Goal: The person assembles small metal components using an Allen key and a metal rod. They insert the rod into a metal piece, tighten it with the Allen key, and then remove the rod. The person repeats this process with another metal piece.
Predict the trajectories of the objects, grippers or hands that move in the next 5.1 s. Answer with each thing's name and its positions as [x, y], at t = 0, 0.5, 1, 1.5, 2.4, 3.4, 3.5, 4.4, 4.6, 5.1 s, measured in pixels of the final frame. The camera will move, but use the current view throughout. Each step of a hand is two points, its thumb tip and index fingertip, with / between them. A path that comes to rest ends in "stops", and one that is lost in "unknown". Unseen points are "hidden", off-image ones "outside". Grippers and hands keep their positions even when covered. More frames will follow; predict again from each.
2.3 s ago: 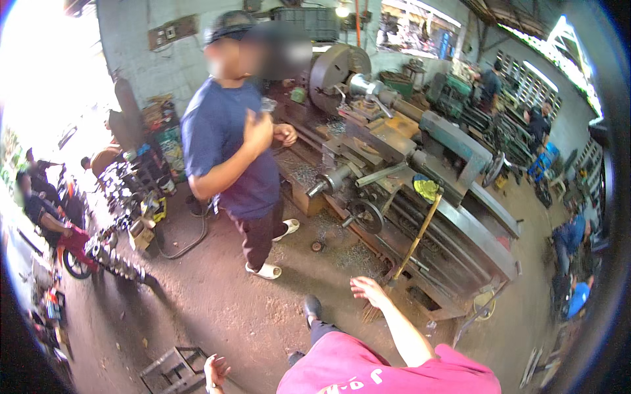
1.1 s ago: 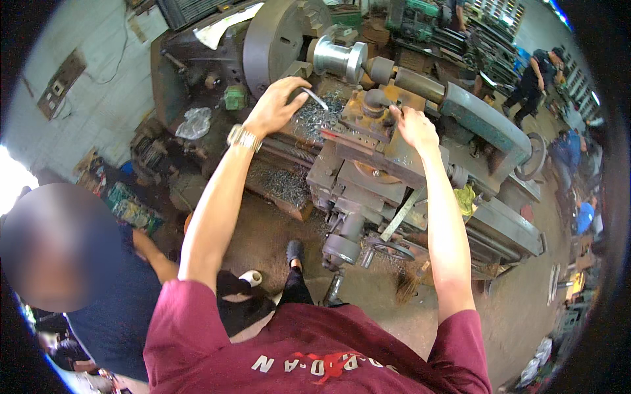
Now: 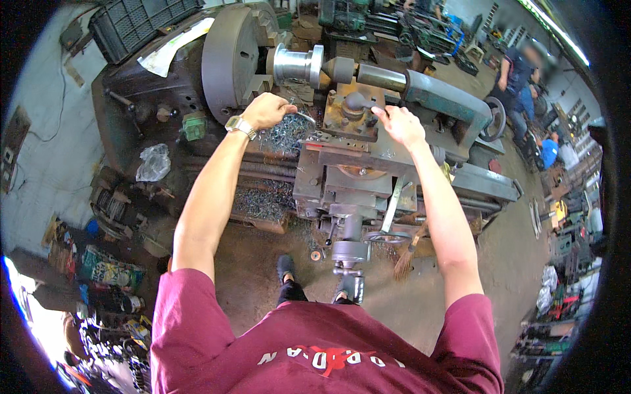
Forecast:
silver L-shaped Allen key: [304, 115] [296, 136] [321, 152] [341, 152] [356, 114] [317, 108] [313, 106] [327, 110] [331, 113] [313, 116]
left hand: [293, 109]/[289, 111] [298, 151]/[281, 165] [305, 141]/[312, 125] [318, 131]/[319, 126] [310, 127]/[321, 119] [313, 118]/[319, 114] [313, 121]/[320, 118] [320, 141]/[322, 138] [318, 141]/[311, 137] [314, 140]/[311, 138]
right hand: [375, 109]/[389, 117] [368, 106]/[381, 114] [369, 108]/[381, 117] [375, 123]/[388, 113] [378, 131]/[366, 139] [303, 97]/[307, 84] [303, 99]/[310, 89] [334, 79]/[312, 91] [321, 96]/[325, 95] [309, 98]/[312, 89]

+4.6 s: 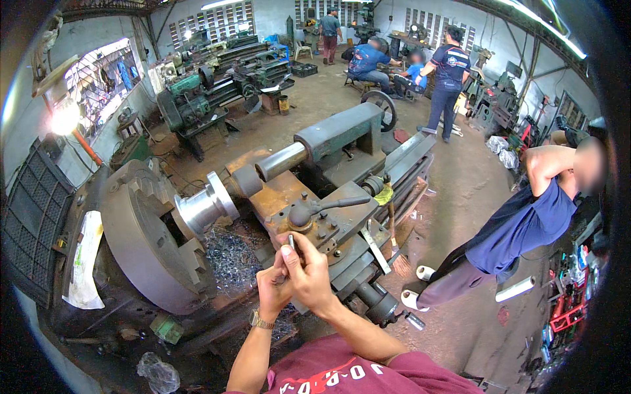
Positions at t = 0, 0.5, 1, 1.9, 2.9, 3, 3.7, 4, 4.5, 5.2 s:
silver L-shaped Allen key: [291, 244] [278, 259] [281, 262] [258, 263] [297, 249] [297, 250] [287, 239] [286, 257] [285, 221] hidden
left hand: [297, 272]/[288, 274] [290, 272]/[286, 273] [286, 265]/[282, 262] [282, 266]/[282, 266] [290, 266]/[302, 255] [290, 266]/[302, 255] [294, 265]/[294, 260] [293, 268]/[290, 265] [298, 260]/[291, 258] [292, 255]/[289, 253]
right hand: [284, 247]/[281, 240] [272, 255]/[267, 244] [273, 281]/[279, 270] [251, 273]/[253, 252] [306, 257]/[285, 239] [304, 258]/[285, 241] [294, 210]/[283, 246] [290, 226]/[278, 247] [269, 223]/[278, 241] [261, 227]/[273, 235]

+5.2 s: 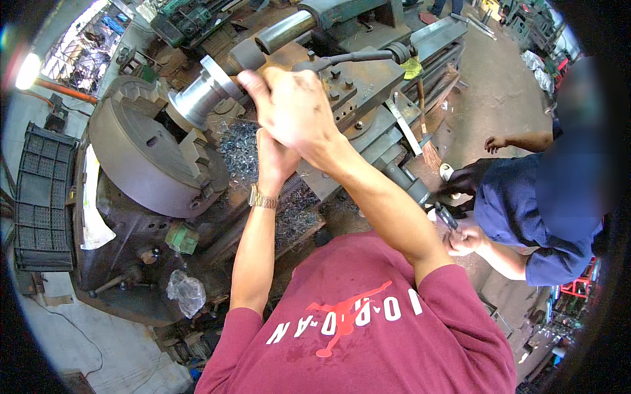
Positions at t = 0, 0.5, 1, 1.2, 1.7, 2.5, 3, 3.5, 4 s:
silver L-shaped Allen key: hidden hidden [287, 118] [287, 119] [287, 122] [287, 127] [270, 107] [269, 125] [275, 139]
left hand: [299, 124]/[295, 122] [295, 123]/[290, 125] [298, 129]/[291, 123] [298, 130]/[295, 125] [295, 134]/[299, 127] [299, 134]/[296, 137] [256, 118]/[250, 112] [247, 129]/[247, 120] [255, 150]/[256, 148]
right hand: [247, 85]/[268, 97] [242, 112]/[260, 105] [255, 122]/[284, 111] [265, 109]/[276, 115] [261, 106]/[269, 101] [269, 133]/[291, 123] [303, 119]/[294, 102] [305, 140]/[289, 122] [306, 138]/[300, 128]

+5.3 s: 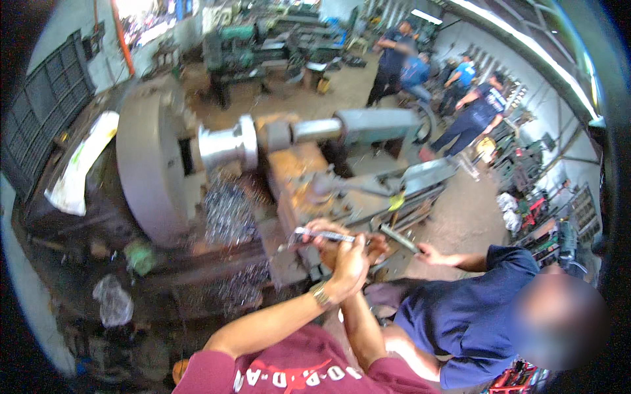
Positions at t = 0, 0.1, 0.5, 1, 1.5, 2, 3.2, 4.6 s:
silver L-shaped Allen key: [327, 235] [331, 239] [332, 235] [350, 234] [293, 247] [291, 213] [291, 209] [293, 256]
left hand: [358, 233]/[371, 236] [357, 236]/[370, 237] [360, 231]/[372, 233] [380, 238]/[384, 236] [279, 251]/[286, 264] [260, 200]/[267, 197] [276, 190]/[281, 188] [292, 280]/[296, 290]
right hand: [314, 239]/[311, 231] [309, 239]/[306, 234] [310, 236]/[309, 229] [329, 232]/[330, 228] [308, 248]/[310, 237] [307, 237]/[311, 223] [303, 237]/[308, 227] [300, 241]/[297, 230]

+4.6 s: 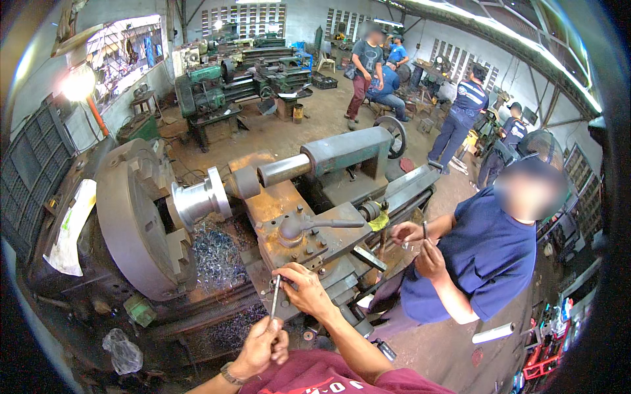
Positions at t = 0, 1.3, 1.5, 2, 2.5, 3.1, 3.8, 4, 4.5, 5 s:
silver L-shaped Allen key: [275, 298] [308, 284] [263, 279] [258, 263] [254, 268] [289, 297] [306, 267] [290, 268] [295, 246] [277, 259]
left hand: [277, 322]/[283, 331] [312, 302]/[323, 309] [237, 286]/[248, 301] [231, 255]/[235, 254] [226, 266]/[229, 262] [308, 314]/[310, 319] [349, 270]/[354, 263] [348, 285]/[358, 276] [305, 271]/[309, 266] [284, 266]/[284, 262]
right hand: [282, 283]/[276, 273] [295, 266]/[301, 257] [287, 277]/[292, 266] [279, 278]/[284, 266] [275, 279]/[278, 269] [288, 276]/[275, 269] [329, 269]/[325, 258] [289, 270]/[288, 264] [292, 236]/[285, 233] [248, 267]/[264, 262]

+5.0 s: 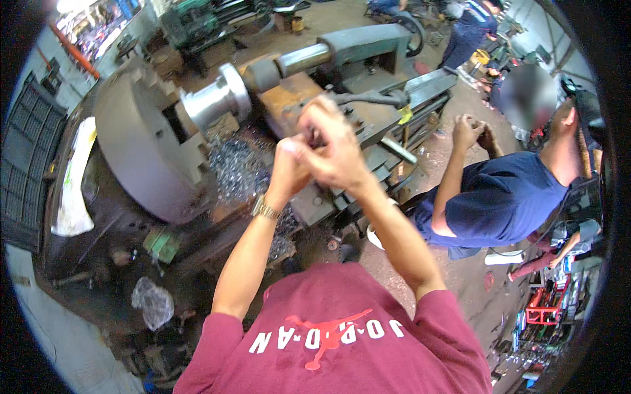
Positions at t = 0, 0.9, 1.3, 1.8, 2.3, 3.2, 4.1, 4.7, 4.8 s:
silver L-shaped Allen key: [314, 136] [306, 140] [303, 132] [311, 150] [318, 165] [328, 161] [341, 169] [318, 143] [318, 143]
left hand: [320, 149]/[319, 145] [302, 152]/[302, 155] [305, 155]/[305, 144] [307, 145]/[304, 128] [305, 155]/[308, 145] [304, 165]/[306, 156] [312, 169]/[315, 159] [309, 167]/[304, 163] [307, 167]/[302, 164]
right hand: [288, 142]/[305, 135] [306, 156]/[323, 143] [317, 134]/[302, 125] [294, 150]/[302, 133] [322, 186]/[323, 179] [352, 181]/[347, 167] [381, 150]/[379, 151] [334, 85]/[332, 79] [330, 88]/[330, 82]

